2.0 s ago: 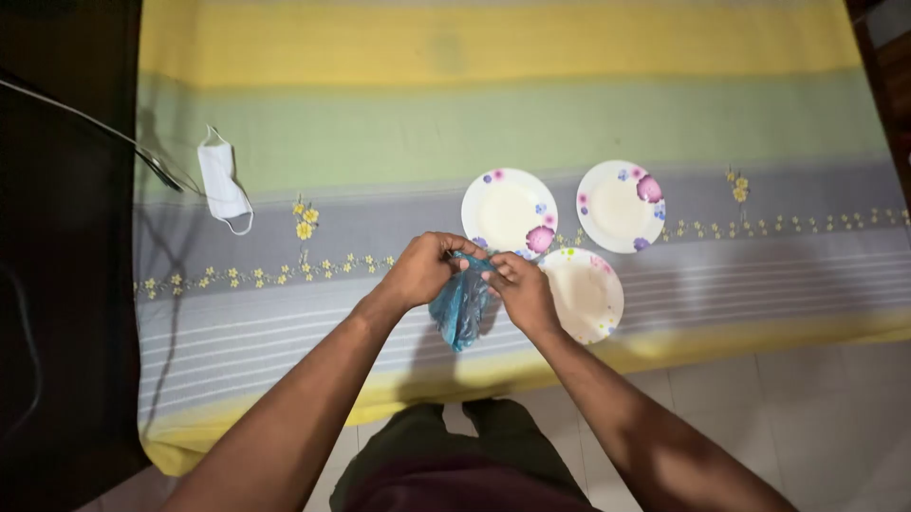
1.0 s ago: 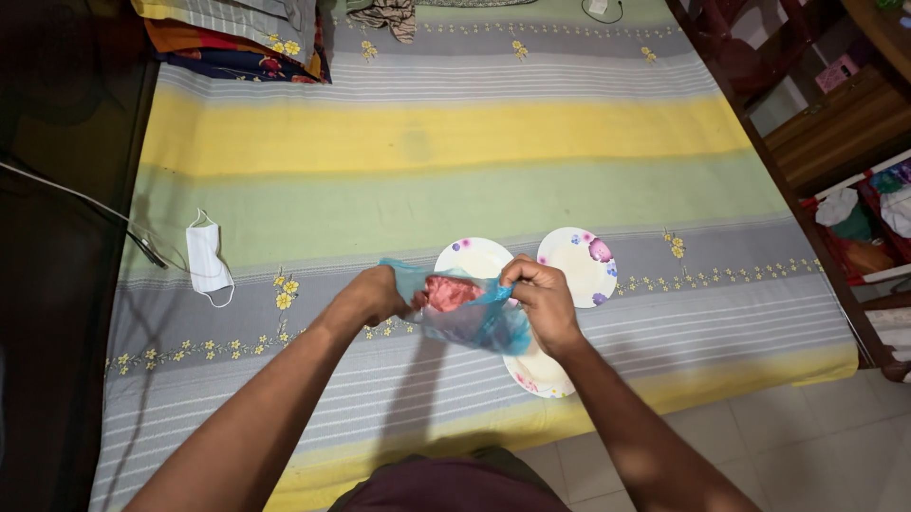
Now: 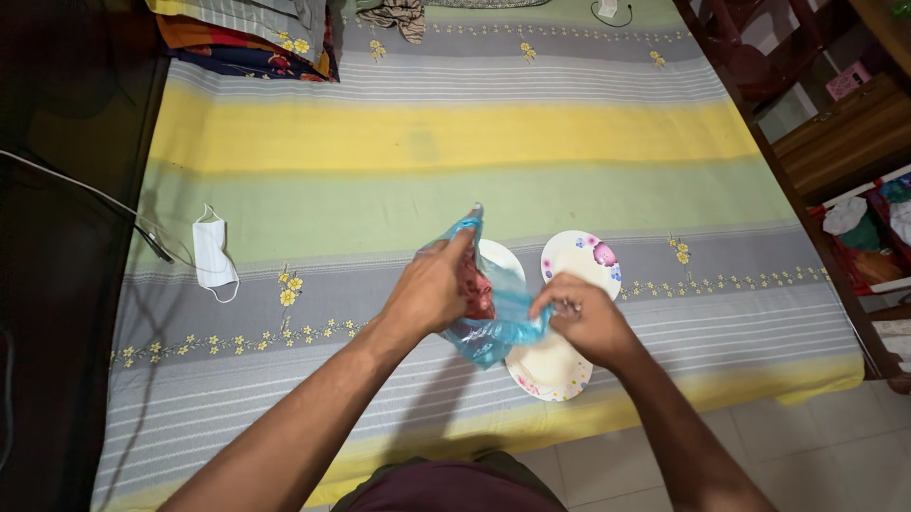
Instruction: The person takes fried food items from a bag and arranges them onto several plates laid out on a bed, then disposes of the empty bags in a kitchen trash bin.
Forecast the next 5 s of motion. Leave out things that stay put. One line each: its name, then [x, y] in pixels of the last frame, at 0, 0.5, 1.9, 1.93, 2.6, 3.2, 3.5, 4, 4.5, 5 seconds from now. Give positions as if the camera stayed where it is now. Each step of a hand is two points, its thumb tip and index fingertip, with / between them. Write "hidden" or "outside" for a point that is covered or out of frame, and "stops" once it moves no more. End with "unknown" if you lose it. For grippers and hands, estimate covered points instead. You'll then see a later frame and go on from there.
blue plastic bag: [491, 316] [543, 292] [495, 333] [497, 334] [448, 396] [453, 366] [449, 350] [452, 344] [519, 353] [467, 360]
red paper food bag: [477, 292] hidden hidden hidden [452, 397] [483, 329] [539, 310] [638, 328] [605, 340] [618, 372]
left hand: [465, 298]/[468, 225] [499, 320]/[511, 243] [489, 369]/[495, 293] [489, 368]/[495, 294] [461, 339]/[464, 285] [448, 303]/[456, 310] [406, 297]/[402, 307] [449, 344]/[416, 334] [501, 384]/[514, 349] [447, 382]/[451, 366]
right hand: [553, 329]/[539, 329] [477, 308]/[495, 260] [455, 342]/[460, 326] [453, 342]/[461, 319] [468, 351]/[460, 337] [485, 330]/[479, 300] [538, 307]/[562, 289] [663, 318]/[675, 309] [624, 330]/[639, 318] [643, 364]/[652, 352]

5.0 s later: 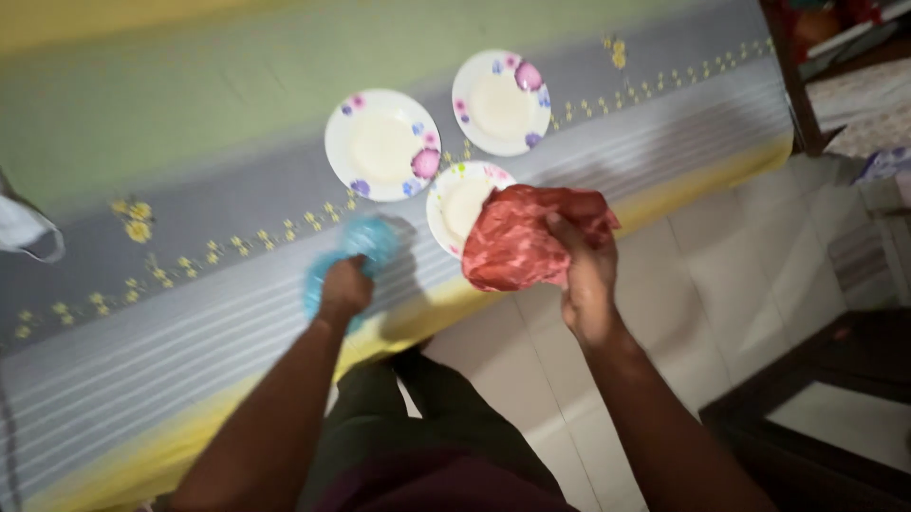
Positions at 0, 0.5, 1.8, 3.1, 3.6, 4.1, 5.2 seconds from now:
blue plastic bag: [349, 267] [260, 262] outside stops
red paper food bag: [530, 236] [463, 260] [405, 266] [424, 153] [418, 182] [380, 199] [357, 158]
left hand: [363, 279]/[365, 260] [340, 295]/[325, 255] [209, 351]/[178, 320] [317, 151]/[446, 117] [355, 175]/[427, 142] [358, 171]/[404, 136] [265, 152]/[381, 144]
right hand: [556, 221]/[567, 202] [475, 239]/[488, 218] [409, 244]/[421, 215] [490, 161]/[531, 102] [452, 147]/[486, 136] [373, 80]/[395, 82] [366, 184]/[384, 111]

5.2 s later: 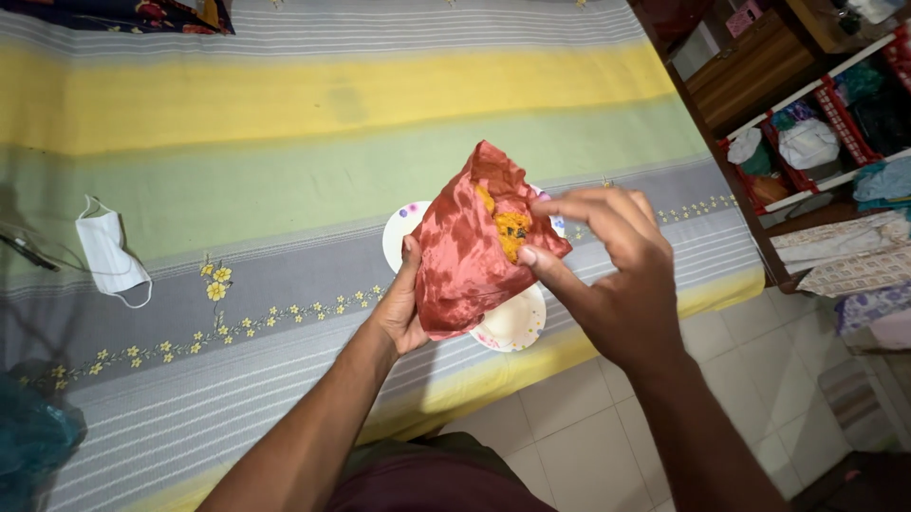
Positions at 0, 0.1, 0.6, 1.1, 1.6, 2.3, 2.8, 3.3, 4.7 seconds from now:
red paper food bag: [478, 245] [476, 248] [466, 279] [503, 230] [535, 203] [440, 284] [400, 301] [412, 304] [368, 368]
small round orange fritter: hidden hidden hidden hidden hidden [451, 248] hidden hidden [430, 264]
rough dark brown fritter: [511, 232] [512, 231] [515, 273] [535, 220] [569, 192] hidden hidden [428, 294] [409, 365]
left hand: [405, 236]/[465, 240] [403, 242]/[466, 244] [401, 265]/[459, 269] [449, 187]/[513, 182] [452, 167]/[516, 180] [398, 264]/[428, 276] [353, 279]/[400, 283] [370, 289]/[410, 288] [310, 341]/[346, 353]
right hand: [519, 254]/[533, 219] [501, 264]/[518, 205] [497, 239]/[483, 197] [576, 184]/[571, 152] [618, 220]/[612, 206] [462, 259]/[456, 247] [458, 259]/[460, 257] [443, 273]/[445, 268] unknown

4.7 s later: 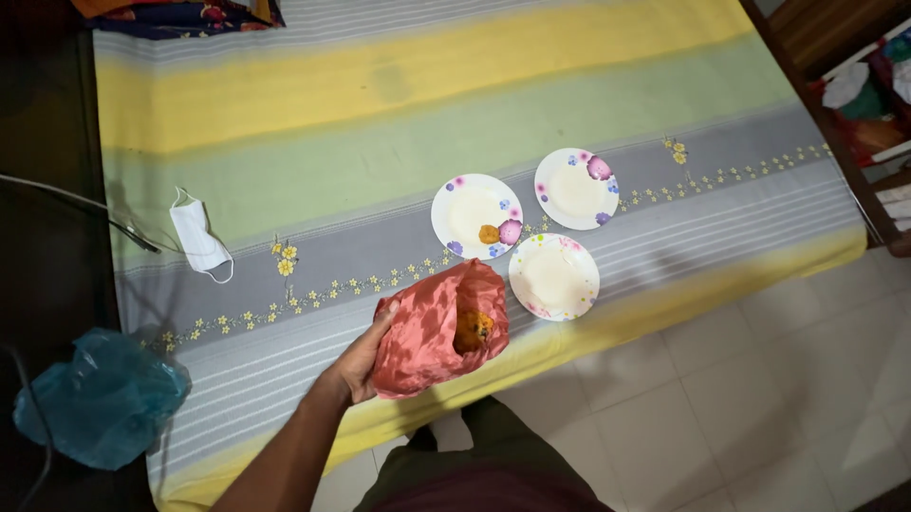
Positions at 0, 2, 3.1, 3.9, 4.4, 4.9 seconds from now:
red paper food bag: [441, 330] [480, 317] [490, 256] [492, 253] [492, 239] [509, 264]
oblong golden fritter: hidden hidden hidden [518, 216] [568, 219] [553, 296]
rough dark brown fritter: [480, 327] [519, 307] hidden hidden [500, 229] [530, 268]
left hand: [390, 303]/[419, 316] [432, 291]/[462, 311] [456, 228]/[472, 243] [456, 235]/[490, 244] [453, 233]/[487, 242] [470, 257]/[495, 272]

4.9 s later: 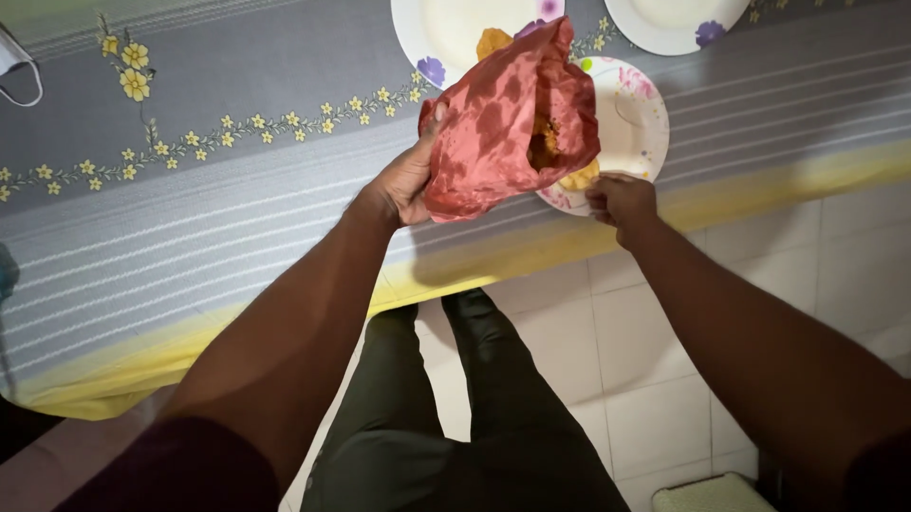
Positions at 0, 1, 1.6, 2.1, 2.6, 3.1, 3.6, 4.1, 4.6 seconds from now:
red paper food bag: [510, 125] [536, 149] [537, 192] [557, 119] [573, 96] [601, 70] [618, 40] [641, 34] [560, 33]
oblong golden fritter: [578, 176] hidden hidden [559, 177] stops
rough dark brown fritter: [547, 139] [591, 134] [625, 176] outside [658, 21] [657, 5] outside stops
left hand: [432, 110]/[487, 134] [448, 95]/[545, 91] [453, 156]/[521, 152] [494, 85]/[520, 110] [532, 65]/[540, 101] [556, 23]/[565, 75] outside/[582, 39] outside/[596, 22] outside/[525, 32]
right hand: [596, 182]/[595, 181] [590, 178]/[597, 116] [626, 187]/[632, 162] outside/[754, 0] [673, 26]/[670, 25] [676, 15]/[675, 14] [756, 1]/outside [704, 40]/outside outside

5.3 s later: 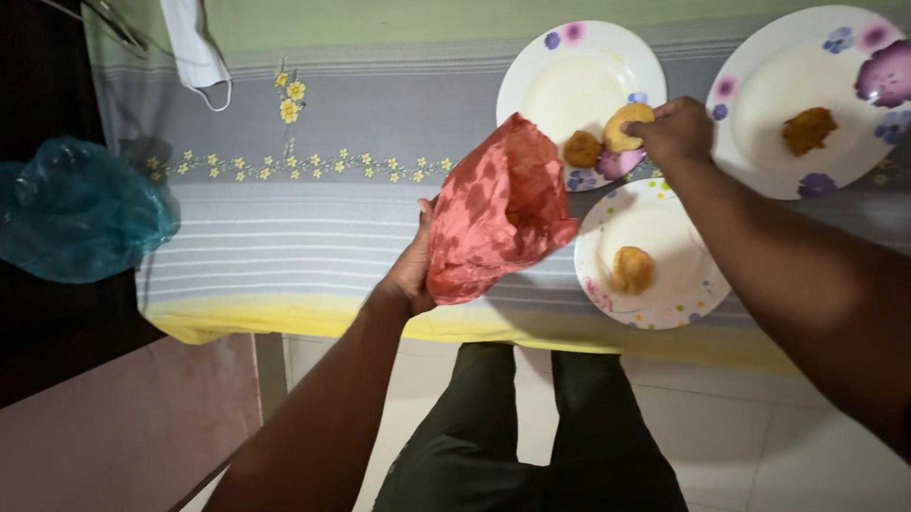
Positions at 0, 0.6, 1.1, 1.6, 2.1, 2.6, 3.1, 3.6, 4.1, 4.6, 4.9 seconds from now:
red paper food bag: [495, 210] [534, 193] [615, 209] [628, 198] [578, 202] [529, 223] [572, 231] [679, 211] [653, 174] [636, 187] [640, 187]
round yellow fried patty: hidden hidden hidden hidden [773, 334] [702, 322] [709, 279] stops
round browned fried patty: hidden hidden hidden hidden [775, 251] [685, 306] [711, 312] outside outside [743, 151] [748, 133]
left hand: [413, 199]/[469, 202] [445, 186]/[505, 187] [531, 188]/[587, 193] [541, 175]/[598, 194] [495, 182]/[540, 211] [461, 193]/[505, 221] [507, 197]/[543, 216] [613, 178]/[696, 155] [561, 166]/[611, 178] [555, 176]/[595, 189] [562, 178]/[597, 193]
right hand: [624, 129]/[657, 121] [694, 143]/[712, 131] [664, 268]/[671, 235] [685, 233]/[684, 224] [830, 261]/[823, 250] [692, 306]/[702, 309] [716, 313]/[729, 319] outside outside [756, 156]/[750, 156] [751, 153]/[753, 154]

